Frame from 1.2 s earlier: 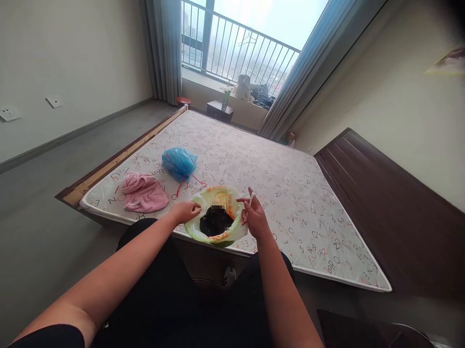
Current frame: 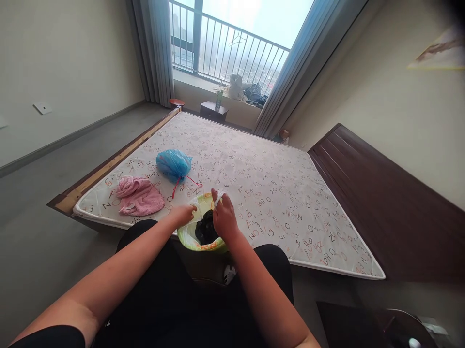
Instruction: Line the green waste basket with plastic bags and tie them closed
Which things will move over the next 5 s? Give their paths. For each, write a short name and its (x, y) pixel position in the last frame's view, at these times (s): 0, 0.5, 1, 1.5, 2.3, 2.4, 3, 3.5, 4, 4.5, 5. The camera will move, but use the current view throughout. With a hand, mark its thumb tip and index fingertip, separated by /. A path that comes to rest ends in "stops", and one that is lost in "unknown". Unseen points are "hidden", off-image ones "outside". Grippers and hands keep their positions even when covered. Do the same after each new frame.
white plastic bag with orange print: (201, 218) (214, 214) (214, 215) (216, 212) (227, 224) (227, 227) (230, 224) (228, 226) (231, 226) (227, 224) (227, 222)
crumpled black plastic bag: (206, 229) (209, 221) (209, 221) (213, 221) (230, 229) (232, 236) (240, 238) (240, 238) (240, 238) (233, 236) (231, 227)
left hand: (190, 215)/(196, 211) (192, 210)/(193, 206) (201, 210)/(202, 197) (185, 188)/(188, 185) (225, 193)/(225, 197) (229, 201)/(230, 202) (227, 217)/(228, 203) (226, 217)/(227, 198) (230, 228)/(237, 222) (221, 230)/(227, 230) (212, 208)/(209, 205)
right hand: (217, 207)/(212, 189) (234, 214)/(241, 193) (237, 220)/(247, 201) (256, 214)/(259, 202) (248, 214)/(244, 213) (238, 218)/(235, 215) (235, 217)/(234, 220) (232, 218)/(232, 220) (247, 213)/(245, 215) (244, 217)/(241, 217) (262, 219)/(256, 216)

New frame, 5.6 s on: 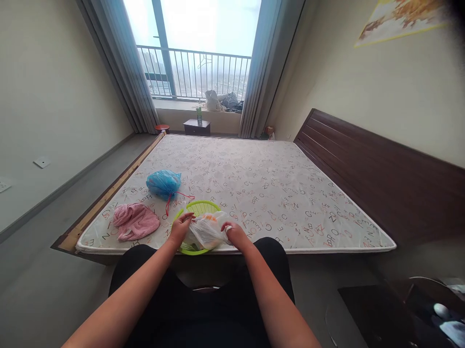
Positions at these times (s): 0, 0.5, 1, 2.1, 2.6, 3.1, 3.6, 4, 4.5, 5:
white plastic bag with orange print: (208, 229) (217, 225) (213, 228) (215, 231) (215, 231) (215, 232) (216, 232) (217, 230) (210, 224) (213, 224)
left hand: (193, 216)/(194, 214) (214, 228)/(218, 222) (219, 229)/(217, 227) (214, 219)/(211, 226) (216, 221)/(213, 228) (217, 221)/(215, 226) (218, 222)/(217, 227) (213, 221)/(211, 226) (207, 214)/(209, 216) (211, 219)/(211, 219)
right hand: (225, 229)/(221, 232) (220, 225)/(217, 219) (212, 209)/(212, 208) (220, 211)/(217, 207) (213, 216)/(209, 216) (217, 213)/(217, 209) (217, 216)/(217, 216) (227, 206)/(228, 211) (206, 226)/(207, 230) (211, 226)/(211, 227)

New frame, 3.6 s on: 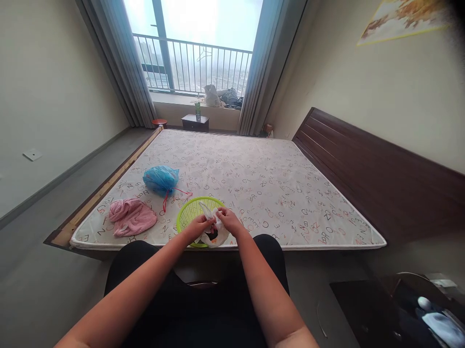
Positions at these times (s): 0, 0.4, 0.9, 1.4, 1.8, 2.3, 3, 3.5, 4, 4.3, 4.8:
white plastic bag with orange print: (214, 229) (215, 227) (208, 221) (211, 221) (211, 225) (212, 224) (214, 233) (212, 230) (209, 223) (207, 222) (201, 222)
left hand: (217, 219)/(215, 224) (212, 218)/(210, 223) (205, 211)/(207, 213) (210, 216)/(210, 216) (211, 223)/(211, 225) (207, 223)/(209, 225) (208, 227)/(214, 226) (206, 222)/(208, 225) (189, 223)/(196, 223) (185, 219)/(190, 220) (183, 216)/(184, 213)
right hand: (216, 213)/(215, 213) (226, 203)/(226, 208) (204, 223)/(206, 227) (209, 223)/(209, 224) (210, 227)/(208, 218) (213, 228)/(210, 219) (210, 220)/(208, 220) (220, 210)/(221, 213) (235, 209)/(236, 212) (238, 209)/(239, 213) (222, 217)/(223, 214)

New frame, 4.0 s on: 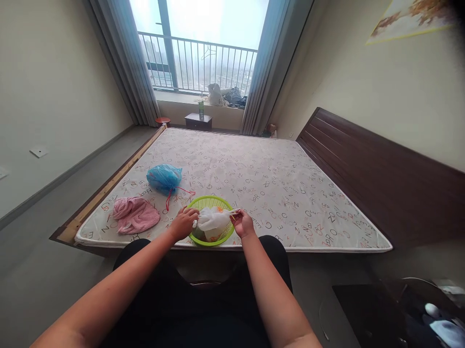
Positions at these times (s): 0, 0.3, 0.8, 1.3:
left hand: (192, 222)/(199, 223) (189, 218)/(193, 219) (186, 215)/(188, 212) (206, 222)/(208, 213)
right hand: (239, 209)/(240, 212) (242, 209)/(243, 213) (226, 217)/(226, 214) (225, 228)/(224, 213)

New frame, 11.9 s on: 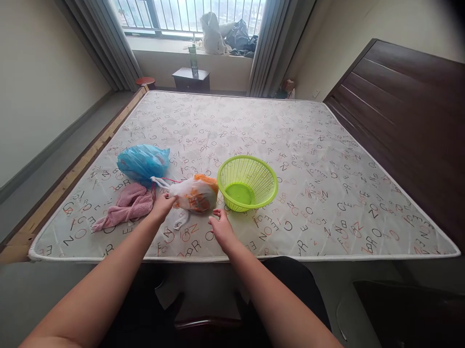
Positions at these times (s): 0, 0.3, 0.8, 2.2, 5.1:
white plastic bag with orange print: (190, 194) (201, 191) (207, 205) (191, 198) (193, 221)
crumpled black plastic bag: hidden hidden hidden (191, 201) (192, 165)
right hand: (210, 217)/(213, 212) (206, 214)/(208, 202) (216, 202)/(214, 205) (224, 203)/(222, 206) (215, 232)/(219, 230)

